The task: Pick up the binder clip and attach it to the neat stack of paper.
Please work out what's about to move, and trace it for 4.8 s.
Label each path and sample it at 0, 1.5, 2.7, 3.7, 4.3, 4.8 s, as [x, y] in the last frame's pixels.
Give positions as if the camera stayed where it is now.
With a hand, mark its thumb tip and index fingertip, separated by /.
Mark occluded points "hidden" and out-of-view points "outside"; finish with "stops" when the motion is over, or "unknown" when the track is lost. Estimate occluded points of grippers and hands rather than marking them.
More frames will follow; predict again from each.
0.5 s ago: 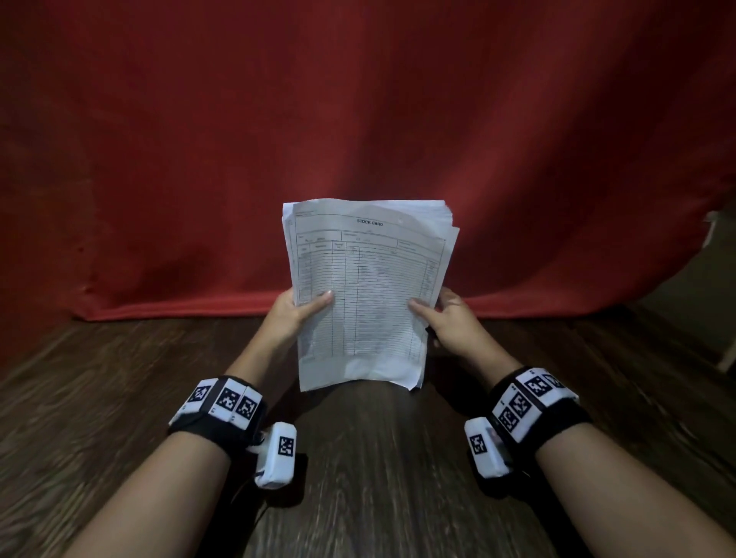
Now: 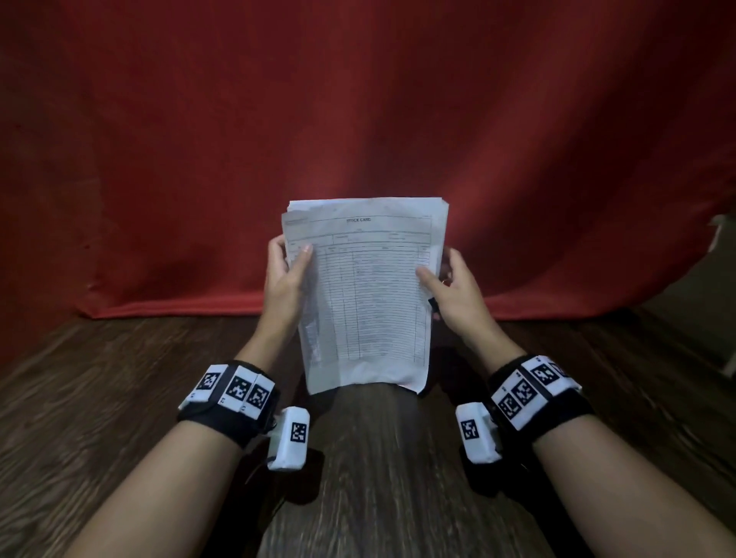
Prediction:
black binder clip: [434, 305] [343, 234] [326, 214] [325, 221] [313, 215] [283, 193]
left hand: [312, 248]/[304, 241] [321, 236]/[318, 222] [319, 238]/[320, 225] [310, 220]/[313, 193] [323, 232]/[325, 228] [292, 207]/[299, 209]
right hand: [417, 265]/[428, 247] [339, 215]/[339, 198] [346, 188]/[339, 195] [347, 224]/[360, 229] [336, 214]/[344, 226] [412, 235]/[423, 225]

